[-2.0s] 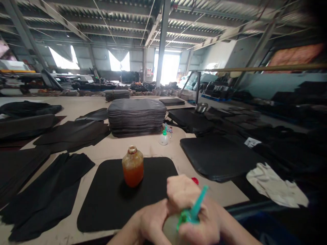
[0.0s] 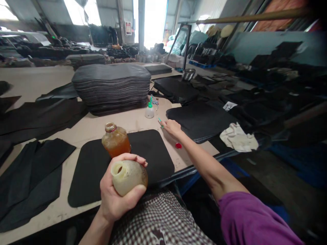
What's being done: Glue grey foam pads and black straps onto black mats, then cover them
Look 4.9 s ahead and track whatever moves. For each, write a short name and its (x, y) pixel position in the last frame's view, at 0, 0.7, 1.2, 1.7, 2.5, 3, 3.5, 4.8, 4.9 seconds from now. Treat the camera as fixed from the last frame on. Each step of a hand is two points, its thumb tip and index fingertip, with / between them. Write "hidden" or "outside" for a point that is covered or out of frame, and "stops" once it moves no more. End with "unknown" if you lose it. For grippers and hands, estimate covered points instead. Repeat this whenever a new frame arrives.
small translucent squeeze bottle: (130, 178) (87, 179) outside outside outside outside outside outside outside
large clear bottle of amber glue: (116, 142) (116, 142) (117, 142) (93, 161) (9, 226) outside outside outside outside
left hand: (141, 183)/(133, 158) (100, 182)/(87, 164) outside outside outside outside outside outside outside
right hand: (161, 122)/(165, 127) (137, 137)/(133, 119) (121, 150)/(116, 142) unknown

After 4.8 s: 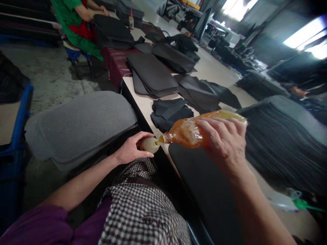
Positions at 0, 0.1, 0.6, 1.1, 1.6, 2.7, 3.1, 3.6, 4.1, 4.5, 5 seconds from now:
large clear bottle of amber glue: (198, 131) (200, 131) (204, 129) (208, 130) (211, 130) (207, 130) stops
right hand: (202, 129)/(198, 122) (203, 129)/(199, 122) (205, 129)/(201, 120) (207, 130)/(203, 121) (209, 131)/(206, 122) (206, 130)/(202, 119) (205, 131)/(202, 122) (206, 131)/(202, 120) (206, 132)/(202, 124) stops

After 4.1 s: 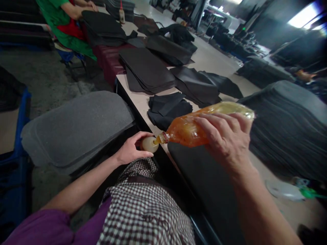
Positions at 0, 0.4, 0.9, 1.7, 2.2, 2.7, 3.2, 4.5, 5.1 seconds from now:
large clear bottle of amber glue: (203, 126) (203, 125) (203, 126) (202, 128) (202, 127) (202, 128) (201, 129) (200, 131) (197, 134)

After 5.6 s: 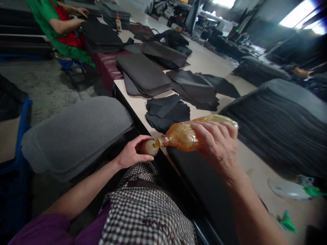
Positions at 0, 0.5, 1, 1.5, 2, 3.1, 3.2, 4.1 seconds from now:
small translucent squeeze bottle: (148, 148) (148, 148) (148, 147) (149, 146) (149, 146) (151, 144) (150, 144) (143, 143)
large clear bottle of amber glue: (194, 135) (192, 135) (187, 136) (185, 138) (182, 139) (184, 137) (184, 136) (180, 138)
left hand: (153, 159)/(152, 140) (153, 159)/(152, 140) (152, 158)/(151, 138) (152, 159)/(152, 138) (153, 158)/(152, 138) (158, 154)/(154, 133) (157, 153)/(154, 133) (153, 152)/(150, 134)
right hand: (198, 134)/(192, 124) (198, 133)/(192, 125) (199, 136)/(192, 126) (195, 137)/(190, 128) (194, 139)/(188, 129) (199, 142)/(194, 127) (200, 140)/(194, 127) (196, 140)/(189, 128)

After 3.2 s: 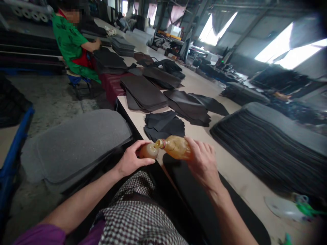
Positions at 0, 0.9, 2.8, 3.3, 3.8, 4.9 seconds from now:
small translucent squeeze bottle: (148, 151) (145, 152) (203, 134) (206, 136) stops
large clear bottle of amber glue: (178, 148) (175, 149) hidden hidden hidden outside
left hand: (154, 162)/(151, 144) (150, 161)/(148, 145) (215, 142)/(208, 130) (213, 142)/(212, 129) outside unknown

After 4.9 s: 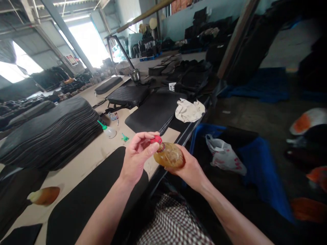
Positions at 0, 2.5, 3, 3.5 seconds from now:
large clear bottle of amber glue: (169, 156) hidden hidden (202, 175)
red bottle cap: (156, 140) hidden hidden (216, 169)

